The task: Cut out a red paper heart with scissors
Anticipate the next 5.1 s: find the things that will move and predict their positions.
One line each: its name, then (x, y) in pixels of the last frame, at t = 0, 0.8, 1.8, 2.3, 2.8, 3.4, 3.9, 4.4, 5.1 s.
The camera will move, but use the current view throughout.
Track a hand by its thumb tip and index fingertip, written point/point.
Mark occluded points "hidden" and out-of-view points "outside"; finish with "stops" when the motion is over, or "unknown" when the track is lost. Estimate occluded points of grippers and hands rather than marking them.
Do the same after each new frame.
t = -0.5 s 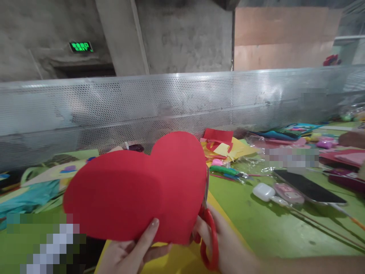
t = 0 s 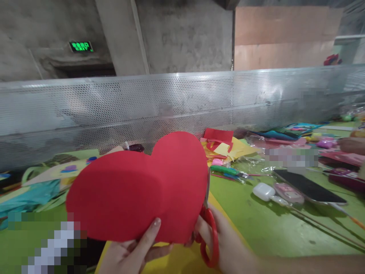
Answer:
red-handled scissors: (208, 215) (209, 206) (210, 201) (210, 200) (210, 200) (211, 198) (213, 193) stops
right hand: (188, 210)/(190, 220) (192, 202)/(195, 210) (192, 199)/(199, 206) (192, 199)/(198, 204) (192, 199)/(197, 204) (194, 198)/(199, 204) (201, 194)/(206, 198) stops

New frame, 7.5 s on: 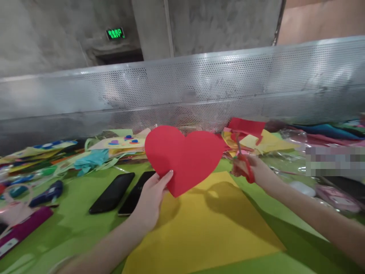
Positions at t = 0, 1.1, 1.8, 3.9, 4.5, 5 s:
red paper heart: (182, 158) (132, 128) (149, 138) (156, 149) (163, 153) (158, 151)
red-handled scissors: (242, 159) hidden hidden (253, 159) stops
large yellow paper sheet: (200, 222) (200, 222) outside (173, 251) stops
left hand: (174, 171)/(174, 164) (134, 146)/(132, 144) (148, 155)/(147, 149) (149, 162)/(150, 157) (154, 163)/(155, 159) (151, 163)/(151, 159)
right hand: (231, 162)/(236, 165) (206, 172)/(202, 165) (245, 244)/(244, 227) (264, 179)/(246, 181) (312, 222)/(273, 215) unknown

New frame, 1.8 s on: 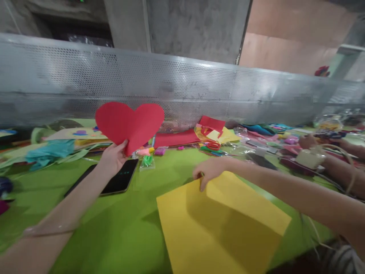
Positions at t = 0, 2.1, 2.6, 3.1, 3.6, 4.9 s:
red paper heart: (131, 127) (135, 138) (142, 141) (137, 139) (139, 141) (143, 137)
large yellow paper sheet: (221, 225) (157, 194) stops
left hand: (129, 142)/(129, 137) (128, 149)/(129, 145) (134, 150)/(135, 146) (130, 150)/(131, 146) (132, 151)/(132, 148) (135, 147)/(135, 144)
right hand: (201, 192)/(201, 184) (217, 157)/(207, 160) (234, 175)/(218, 176) (293, 214)/(259, 212) unknown

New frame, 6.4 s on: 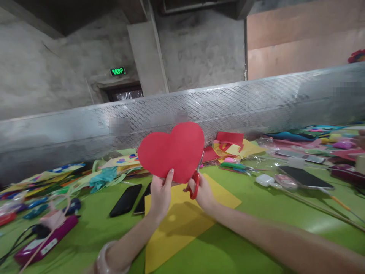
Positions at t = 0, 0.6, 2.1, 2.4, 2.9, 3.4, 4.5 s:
left hand: (172, 168)/(169, 161) (173, 169)/(172, 163) (174, 170)/(177, 169) (174, 170)/(176, 169) (174, 170)/(177, 169) (174, 170)/(177, 169) (174, 170)/(174, 166)

